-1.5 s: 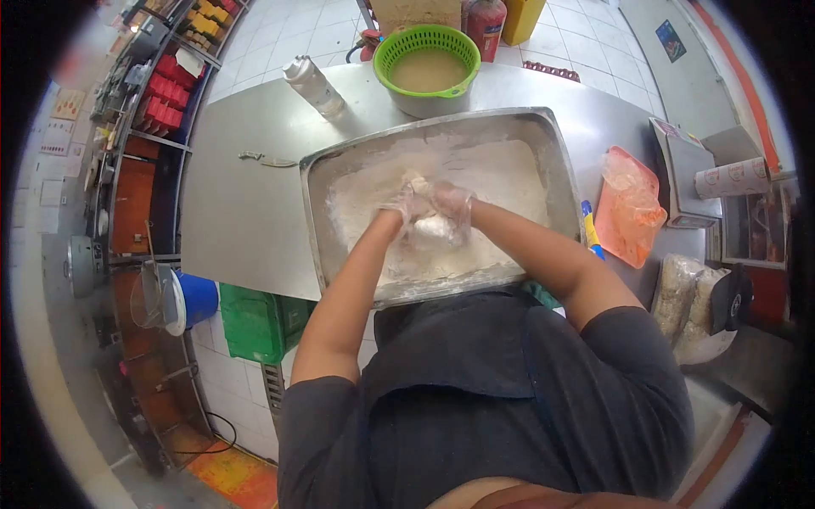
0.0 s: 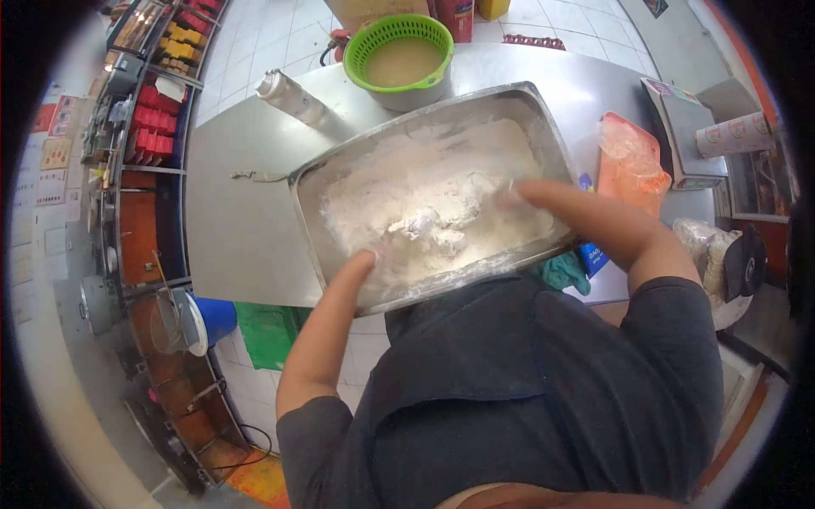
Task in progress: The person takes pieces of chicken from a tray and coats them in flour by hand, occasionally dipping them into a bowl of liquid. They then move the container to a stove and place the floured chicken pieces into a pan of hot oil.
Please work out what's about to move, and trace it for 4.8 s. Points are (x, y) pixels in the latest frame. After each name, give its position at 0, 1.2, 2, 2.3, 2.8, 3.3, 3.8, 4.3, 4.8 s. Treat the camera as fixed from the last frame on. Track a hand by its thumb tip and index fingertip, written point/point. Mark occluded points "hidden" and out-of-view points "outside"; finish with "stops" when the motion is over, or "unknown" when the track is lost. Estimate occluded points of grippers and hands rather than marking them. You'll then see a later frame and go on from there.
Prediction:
left hand: (394, 224)/(398, 236) (352, 156)/(370, 162) (394, 179)/(427, 192) (403, 211)/(414, 226) (366, 213)/(361, 206) (416, 194)/(437, 192) (440, 199)/(411, 174) (445, 232)/(444, 215) (417, 224)/(461, 223)
right hand: (481, 212)/(476, 201) (457, 126)/(450, 145) (442, 200)/(435, 196) (457, 216)/(463, 220) (448, 181)/(442, 167) (408, 227)/(404, 210) (437, 186)/(441, 199) (458, 201)/(464, 200) (457, 213)/(470, 224)

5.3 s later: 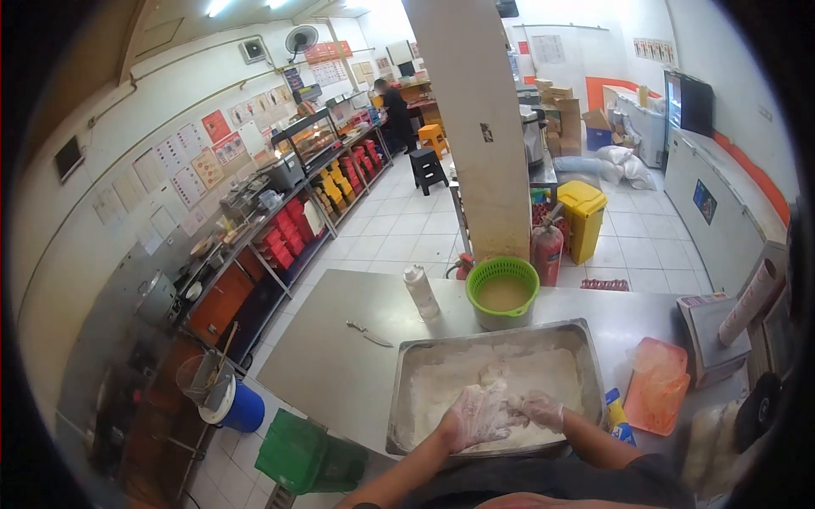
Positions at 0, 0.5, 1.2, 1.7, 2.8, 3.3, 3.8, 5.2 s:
steel tray of flour: (494, 389) (494, 389) (494, 389) (494, 389) (494, 389) (489, 396) (499, 388) (394, 404)
left hand: (469, 386)/(503, 390) (466, 383)/(498, 383) (464, 389)/(493, 384) (465, 398)/(496, 393) (439, 412)/(450, 403) (395, 415)/(386, 410) (383, 442)/(381, 445) outside
right hand: (510, 401)/(512, 414) (520, 388)/(511, 401) (523, 391)/(519, 400) (528, 385)/(525, 394) (563, 378)/(570, 369) (586, 379)/(590, 371) (594, 368)/(609, 373) (474, 412)/(476, 413)

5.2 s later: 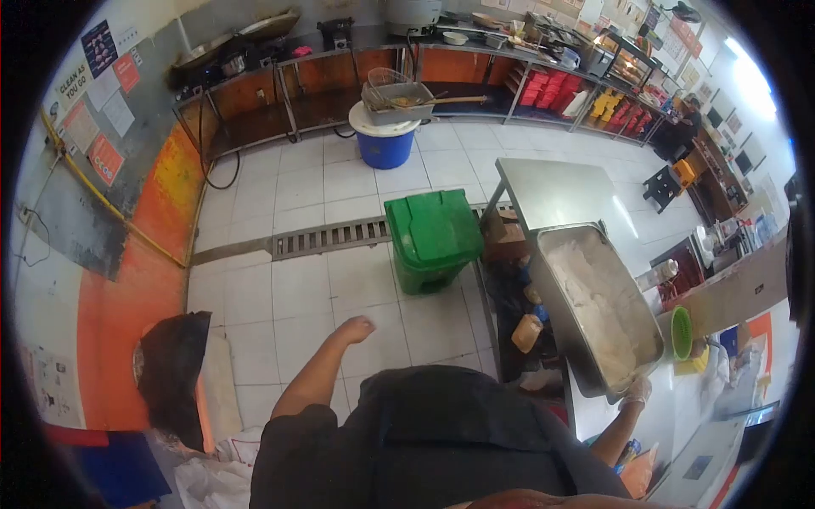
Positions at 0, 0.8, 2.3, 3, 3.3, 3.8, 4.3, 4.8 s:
steel tray of flour: (596, 309) (577, 249) (290, 228) (238, 180) (207, 161) (188, 139) (199, 103) (184, 78)
left hand: (377, 328)/(371, 327) (514, 210)/(506, 209) (230, 301)/(224, 310) (192, 252)/(196, 263) (173, 235)/(174, 240) (155, 184)/(154, 187) (164, 130)/(164, 132) (156, 109)/(155, 110)
right hand: (637, 374)/(632, 375) (619, 316)/(617, 316) (409, 192)/(414, 193) (318, 146)/(322, 146) (271, 128)/(275, 127) (243, 114)/(248, 114) (252, 94)/(255, 96) (222, 65)/(223, 67)

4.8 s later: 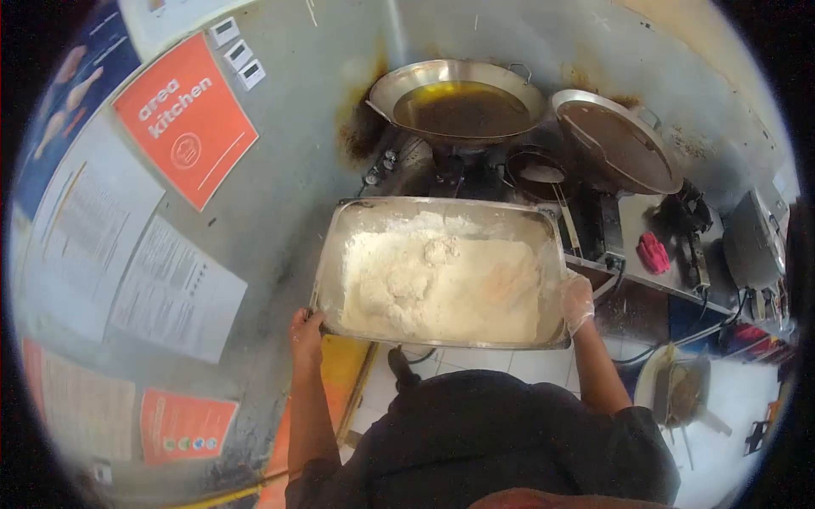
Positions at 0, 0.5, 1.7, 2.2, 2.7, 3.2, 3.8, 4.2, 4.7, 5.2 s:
steel tray of flour: (441, 274) (427, 241) (425, 241) (424, 240) (423, 240) (422, 242) (424, 243) (425, 246) (431, 253) (429, 245)
small floured chicken piece: (441, 251) (441, 251) (441, 251) (447, 235) (455, 241) (457, 242) (489, 217) (489, 264) (506, 285) (509, 297)
left hand: (322, 314)/(320, 314) (324, 258)/(323, 260) (329, 254)/(321, 240) stops
right hand: (560, 282)/(557, 284) (537, 272)/(535, 272) (433, 234)/(437, 241) (439, 231)/(449, 233) (454, 230)/(457, 229) (455, 227)/(458, 230) (481, 215)/(484, 212) (486, 242)/(472, 246) (506, 274)/(502, 273) (502, 278)/(494, 281)

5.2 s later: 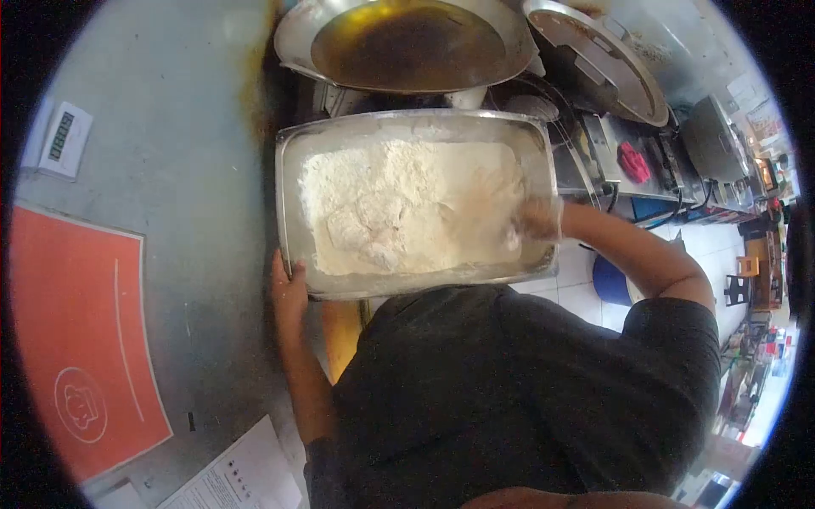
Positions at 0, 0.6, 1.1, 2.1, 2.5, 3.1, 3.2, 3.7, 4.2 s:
steel tray of flour: (415, 204) (415, 200) (407, 202) (403, 203) stops
small floured chicken piece: (512, 233) (517, 250) (506, 254) (439, 54) (398, 20) hidden hidden hidden hidden
floured chicken piece: (381, 209) (381, 209) (381, 209) (381, 209) (381, 209) (381, 209) (381, 209) (371, 211) (360, 208)
right hand: (518, 232)/(508, 235) (523, 247)/(509, 249) (509, 245)/(503, 246) (429, 67)/(430, 52) (425, 32)/(397, 24) (405, 203)/(406, 184) (408, 214)/(413, 197) (378, 223)/(371, 203) (366, 222)/(359, 195)

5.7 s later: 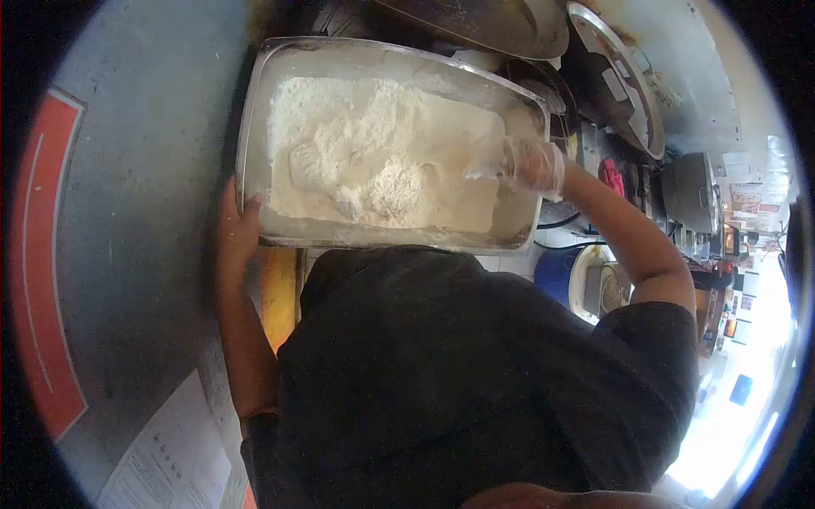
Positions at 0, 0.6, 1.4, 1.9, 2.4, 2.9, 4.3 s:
floured chicken piece: (488, 165) (502, 206) (497, 211) (480, 219) stops
large floured chicken piece: (397, 188) (397, 188) (397, 188) (397, 188) (401, 198) (406, 189) (507, 161)
right hand: (503, 169)/(496, 163) (505, 216)/(495, 208) (501, 225)/(489, 205) (425, 175)/(420, 151) (407, 196)/(390, 169) (420, 191)/(405, 168) (514, 152)/(515, 141)

